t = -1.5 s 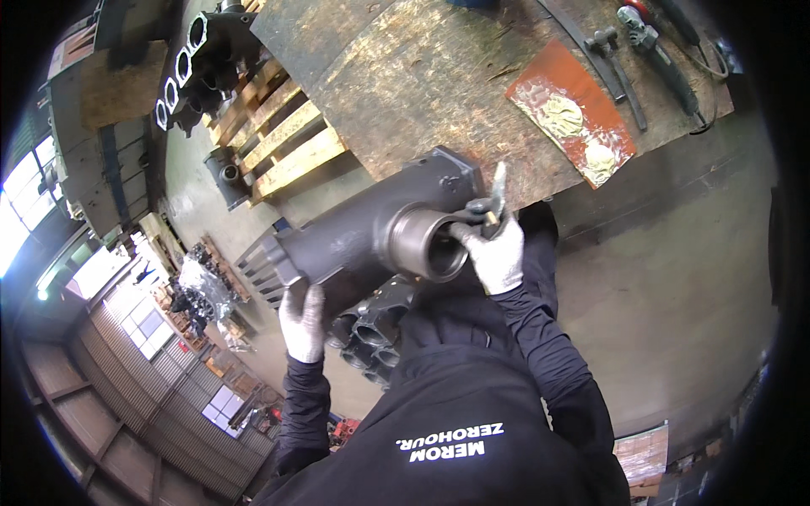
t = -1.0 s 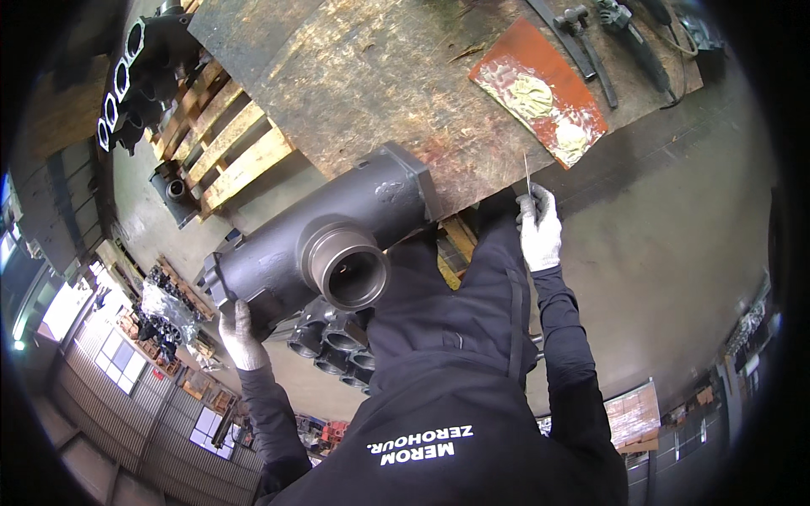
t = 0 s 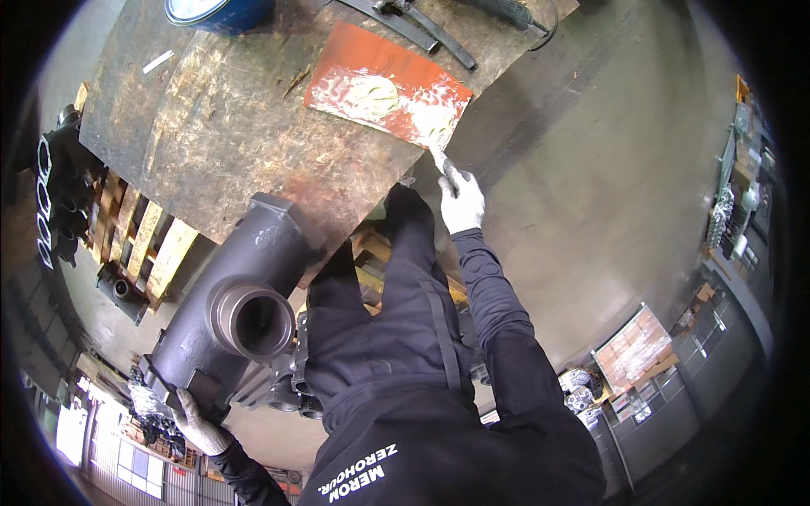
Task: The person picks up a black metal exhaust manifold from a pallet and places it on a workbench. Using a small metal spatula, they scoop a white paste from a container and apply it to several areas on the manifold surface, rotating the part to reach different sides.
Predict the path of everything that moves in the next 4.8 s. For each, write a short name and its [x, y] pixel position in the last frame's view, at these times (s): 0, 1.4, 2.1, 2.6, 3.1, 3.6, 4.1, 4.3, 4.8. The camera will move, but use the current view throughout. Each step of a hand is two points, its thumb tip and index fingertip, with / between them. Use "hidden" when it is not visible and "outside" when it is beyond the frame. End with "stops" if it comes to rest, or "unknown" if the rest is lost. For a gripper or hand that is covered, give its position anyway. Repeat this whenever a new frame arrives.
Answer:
small metal spatula: [444, 166] [306, 249] [304, 245] [306, 256] [301, 250] [303, 233] [302, 244] [297, 255] [301, 236]
right hand: [442, 179]/[447, 162] [320, 260]/[305, 244] [318, 258]/[301, 241] [316, 271]/[304, 254] [309, 267]/[300, 249] [315, 250]/[305, 233] [311, 261]/[300, 244] [310, 267]/[296, 249] [313, 252]/[301, 237]

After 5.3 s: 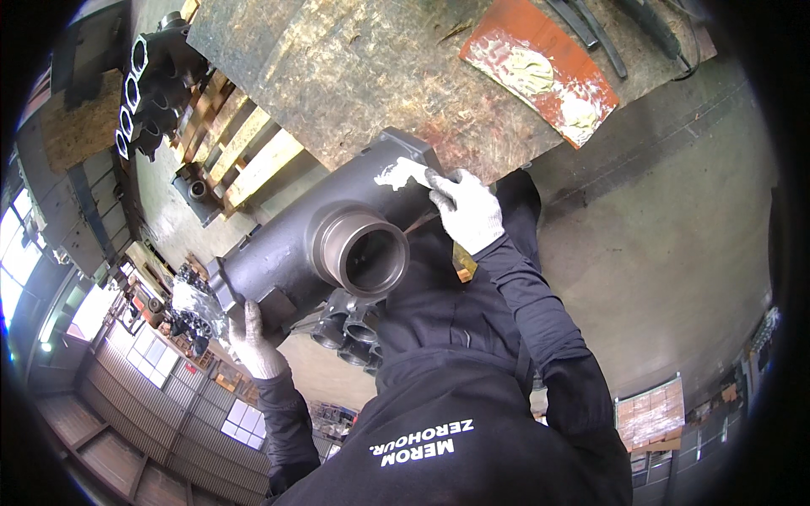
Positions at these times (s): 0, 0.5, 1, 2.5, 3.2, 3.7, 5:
small metal spatula: [428, 177] [420, 207] [424, 181] [432, 191] [429, 191] [411, 199] [517, 171]
left hand: [248, 304]/[241, 293] [248, 304]/[241, 295] [248, 305]/[241, 296] [246, 303]/[242, 295] [237, 307]/[241, 297] [228, 313]/[240, 300] [229, 312]/[234, 300]
right hand: [436, 198]/[431, 178] [424, 227]/[422, 205] [430, 197]/[421, 177] [435, 216]/[436, 193] [430, 219]/[430, 195] [420, 220]/[414, 198] [515, 192]/[520, 172]

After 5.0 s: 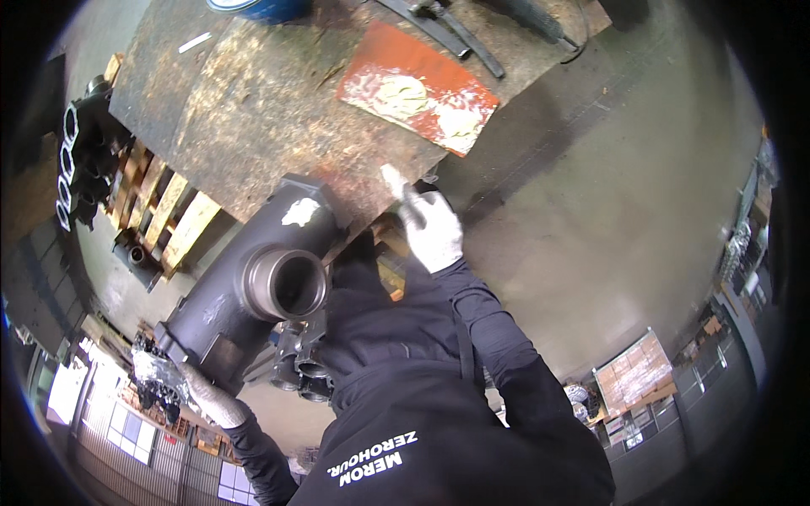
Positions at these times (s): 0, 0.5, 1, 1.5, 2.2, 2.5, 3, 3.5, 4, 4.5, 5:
black metal exhaust manifold: [249, 286] [250, 281] [250, 281] [248, 290] [251, 291] [235, 303] [238, 300] [227, 299] stops
small metal spatula: [404, 192] [457, 161] [456, 168] [446, 162] [249, 314] [243, 324] [225, 273] [211, 278] [219, 290] [192, 284] [210, 268]
left hand: [179, 366]/[182, 356] [175, 366]/[173, 354] [174, 365]/[175, 347] [197, 364]/[203, 346] [239, 352]/[220, 335] [227, 354]/[208, 343] [210, 354]/[213, 342] [190, 357]/[209, 351] stops
right hand: [406, 212]/[406, 192] [455, 175]/[457, 157] [453, 180]/[457, 163] [445, 169]/[442, 163] [271, 334]/[254, 310] [270, 340]/[246, 322] [243, 263]/[223, 268] [226, 265]/[207, 276] [224, 266]/[210, 292] [197, 261]/[186, 285] [220, 246]/[201, 274]

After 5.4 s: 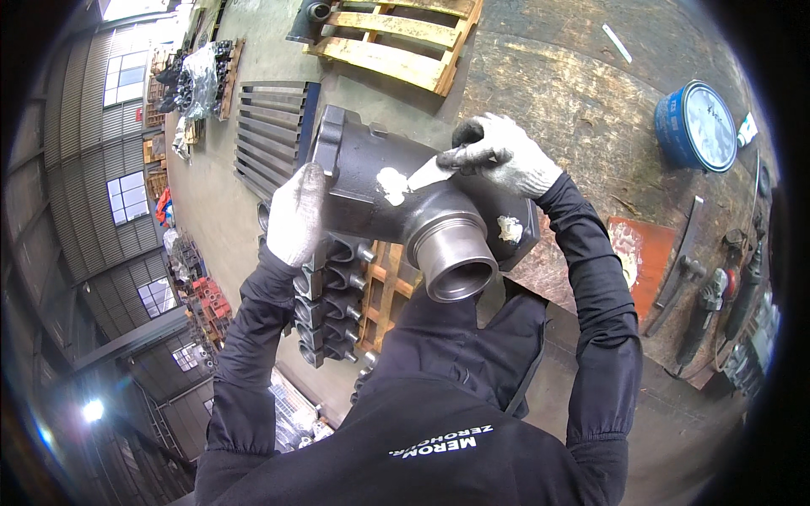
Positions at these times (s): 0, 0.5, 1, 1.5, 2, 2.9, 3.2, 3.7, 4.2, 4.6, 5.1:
black metal exhaust manifold: [411, 194] [414, 196] [415, 201] [416, 202] [408, 202] [406, 191] [407, 192] [420, 210] [416, 200] stops
small metal spatula: [439, 167] [440, 175] [393, 160] [395, 161] [573, 270] [570, 324] [562, 324] [482, 204] [406, 171] [401, 168] [412, 154]
left hand: [315, 170]/[326, 179] [316, 177]/[325, 179] [326, 184]/[331, 187] [327, 182]/[331, 184] [285, 179]/[292, 176] [282, 161]/[285, 149] [285, 165]/[289, 154] [322, 182]/[336, 196] stops
right hand: [467, 164]/[436, 163] [465, 170]/[442, 163] [398, 168]/[409, 125] [413, 156]/[415, 131] [565, 286]/[579, 270] [563, 330]/[572, 324] [563, 327]/[567, 318] [518, 233]/[496, 209] [445, 163]/[405, 164] [415, 170]/[410, 138] [426, 153]/[406, 140]

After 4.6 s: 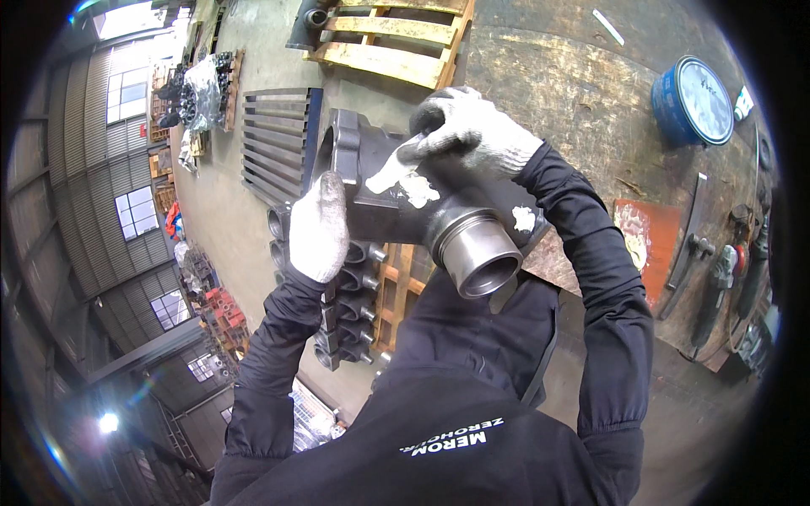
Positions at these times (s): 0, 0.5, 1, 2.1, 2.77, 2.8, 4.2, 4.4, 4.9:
small metal spatula: [405, 158] [415, 144] [418, 164] [442, 168] [443, 158] [436, 157] [453, 164] [443, 160] [450, 165]
right hand: [419, 160]/[412, 129] [428, 143]/[408, 131] [454, 159]/[418, 148] [461, 164]/[437, 162] [464, 159]/[445, 150] [463, 158]/[442, 151] [478, 169]/[456, 159] [471, 168]/[449, 156] [483, 170]/[455, 162]

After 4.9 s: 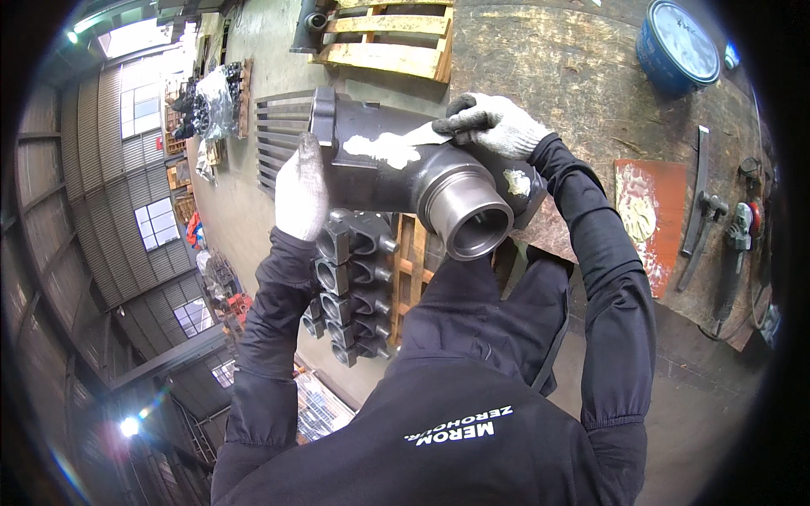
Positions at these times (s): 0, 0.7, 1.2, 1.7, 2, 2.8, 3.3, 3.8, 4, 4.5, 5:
black metal exhaust manifold: [413, 161] [411, 163] [415, 167] [423, 177] [424, 181] [440, 182] [460, 204] [466, 203] [468, 203] [527, 157] [514, 138]
small metal spatula: [433, 132] [403, 149] [531, 135] [566, 228] [579, 226] [593, 201] [555, 271] [547, 279] [541, 270] [536, 287] [612, 263]
left hand: [310, 140]/[323, 159] [314, 139]/[321, 157] [316, 142]/[321, 149] [326, 131]/[377, 146] [367, 103]/[398, 118] [379, 108]/[398, 117] [472, 211]/[481, 204] [406, 148]/[438, 157] [452, 180]/[452, 187] [465, 230]/[474, 218] [430, 240]/[452, 207]
right hand: [467, 134]/[437, 127] [436, 129]/[405, 134] [536, 159]/[537, 137] [519, 240]/[541, 230] [536, 244]/[556, 234] [552, 222]/[570, 214] [527, 271]/[534, 267] [516, 278]/[522, 276] [518, 279]/[525, 275] [500, 280]/[515, 276] [583, 251]/[589, 249]

